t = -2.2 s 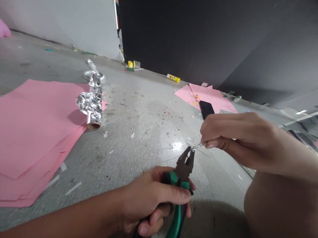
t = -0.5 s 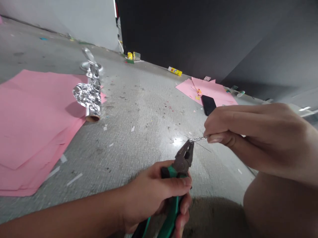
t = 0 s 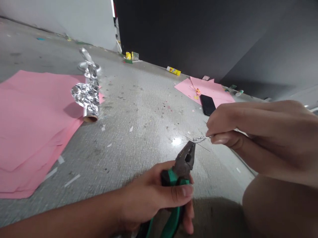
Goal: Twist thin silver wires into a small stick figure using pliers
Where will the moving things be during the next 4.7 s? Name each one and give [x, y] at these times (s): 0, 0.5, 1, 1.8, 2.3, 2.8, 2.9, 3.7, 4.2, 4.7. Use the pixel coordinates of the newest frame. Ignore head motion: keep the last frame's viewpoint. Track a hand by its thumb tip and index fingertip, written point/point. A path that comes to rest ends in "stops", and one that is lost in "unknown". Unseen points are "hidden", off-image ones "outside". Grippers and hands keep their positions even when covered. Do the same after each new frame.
green and black pliers: [176, 182] [178, 184] [177, 185] [175, 181] [178, 185] [179, 187] [179, 188] [182, 195] [181, 192] [174, 187]
twisted silver wire figure: [200, 139] [199, 134] [198, 130] [205, 126] [197, 139] [195, 141] [196, 135] [214, 141] [204, 147] [195, 144]
left hand: [198, 189]/[193, 189] [197, 199]/[195, 181] [196, 200]/[193, 177] [192, 187]/[192, 178] [194, 194]/[194, 185] [194, 195]/[194, 188] [194, 193]/[194, 189] [204, 211]/[203, 198] [202, 200]/[202, 196] [203, 189]/[195, 187]
right hand: [218, 132]/[224, 148] [210, 127]/[214, 141] [212, 121]/[216, 133] [215, 120]/[224, 126] [205, 134]/[213, 146] [203, 137]/[215, 150] [203, 128]/[213, 142] [234, 136]/[247, 155] [224, 148]/[238, 166] [212, 143]/[222, 161]

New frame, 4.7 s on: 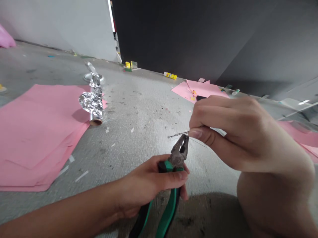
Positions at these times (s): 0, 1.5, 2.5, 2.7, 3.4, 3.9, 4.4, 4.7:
green and black pliers: [170, 175] [143, 143] [150, 138] [172, 125] [178, 130] [175, 125] [179, 123] [179, 122]
twisted silver wire figure: [183, 134] [135, 91] [124, 87] [124, 87] [148, 93] [173, 84] [177, 88] [181, 92]
left hand: [193, 173]/[189, 174] [158, 137]/[155, 141] [153, 132]/[161, 122] [93, 85]/[120, 79] [149, 86]/[159, 87] [178, 77]/[182, 80] [179, 81]/[182, 81] [179, 80]/[181, 82]
right hand: [192, 129]/[202, 143] [134, 181]/[134, 179] [140, 168]/[148, 169] [162, 146]/[171, 155] [168, 135]/[167, 139] [170, 130]/[161, 133] [169, 131]/[161, 132] [170, 130]/[163, 136]

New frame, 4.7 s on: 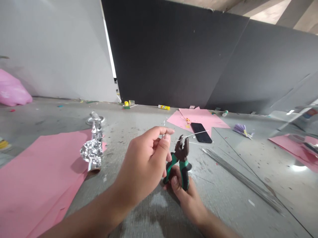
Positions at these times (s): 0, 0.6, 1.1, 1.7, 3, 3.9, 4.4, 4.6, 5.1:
green and black pliers: [179, 163] [180, 163] [180, 163] [183, 164] [201, 171] [190, 161] [167, 164] [155, 183] [158, 189]
twisted silver wire figure: [175, 139] [174, 140] [173, 139] [176, 142] [199, 179] [181, 145] [158, 130] [156, 136] [174, 158]
left hand: [171, 136]/[173, 132] [169, 135]/[172, 131] [166, 134]/[171, 148] [170, 136]/[176, 139] [192, 164]/[201, 177] [173, 142]/[182, 145] [156, 126]/[161, 125] [154, 130]/[157, 130] [176, 157]/[172, 150]
right hand: [171, 175]/[165, 180] [171, 175]/[170, 184] [172, 175]/[169, 178] [173, 174]/[170, 180] [185, 169]/[195, 153] [183, 167]/[184, 165] [170, 174]/[174, 159] [162, 195]/[166, 168] [180, 179]/[173, 186]

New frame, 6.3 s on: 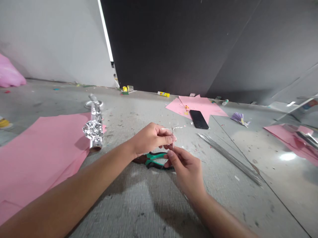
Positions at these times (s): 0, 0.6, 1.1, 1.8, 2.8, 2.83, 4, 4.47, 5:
twisted silver wire figure: [173, 136] [173, 136] [174, 136] [171, 135] [174, 139] [174, 139] [174, 138] [176, 139] [178, 139]
left hand: [179, 141]/[175, 147] [173, 123]/[174, 130] [174, 128]/[174, 130] [173, 130]/[167, 130] [177, 133]/[176, 135] [177, 133]/[176, 135] [176, 132]/[176, 136] [174, 130]/[177, 137] [173, 130]/[177, 135]
right hand: [170, 151]/[166, 149] [171, 152]/[166, 151] [170, 152]/[167, 147] [172, 152]/[166, 152] [171, 154]/[168, 159] [172, 154]/[168, 159] [171, 150]/[166, 154] [173, 149]/[167, 154] [176, 148]/[170, 153]

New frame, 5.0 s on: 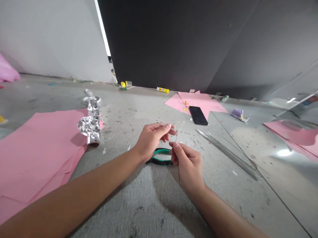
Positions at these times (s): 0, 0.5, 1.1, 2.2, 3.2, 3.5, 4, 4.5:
twisted silver wire figure: [176, 135] [178, 133] [175, 134] [179, 144] [177, 132] [183, 148] [180, 146] [153, 148]
left hand: [172, 125]/[175, 131] [174, 129]/[174, 126] [174, 132]/[176, 132] [173, 144]/[179, 147] [163, 128]/[169, 128] [171, 119]/[172, 122] [173, 158]/[175, 152] [156, 141]/[156, 150]
right hand: [174, 143]/[168, 148] [177, 141]/[170, 148] [175, 142]/[170, 141] [180, 146]/[178, 147] [172, 146]/[180, 126] [181, 138]/[174, 139] [163, 160]/[176, 168] [152, 167]/[162, 175]

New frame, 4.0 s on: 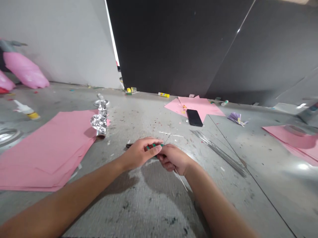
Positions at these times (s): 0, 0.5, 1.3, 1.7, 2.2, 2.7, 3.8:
twisted silver wire figure: [168, 139] [146, 139] [144, 134] [140, 133] [142, 136] [147, 134] [165, 105]
left hand: [161, 147]/[165, 144] [149, 134]/[148, 141] [148, 133]/[147, 143] [141, 130]/[141, 137] [143, 131]/[144, 136] [147, 137]/[150, 139] [146, 112]/[149, 115]
right hand: [154, 149]/[163, 156] [144, 154]/[152, 161] [151, 145]/[154, 157] [176, 142]/[176, 145] [177, 146]/[175, 147] [177, 144]/[179, 147] [171, 108]/[167, 92]

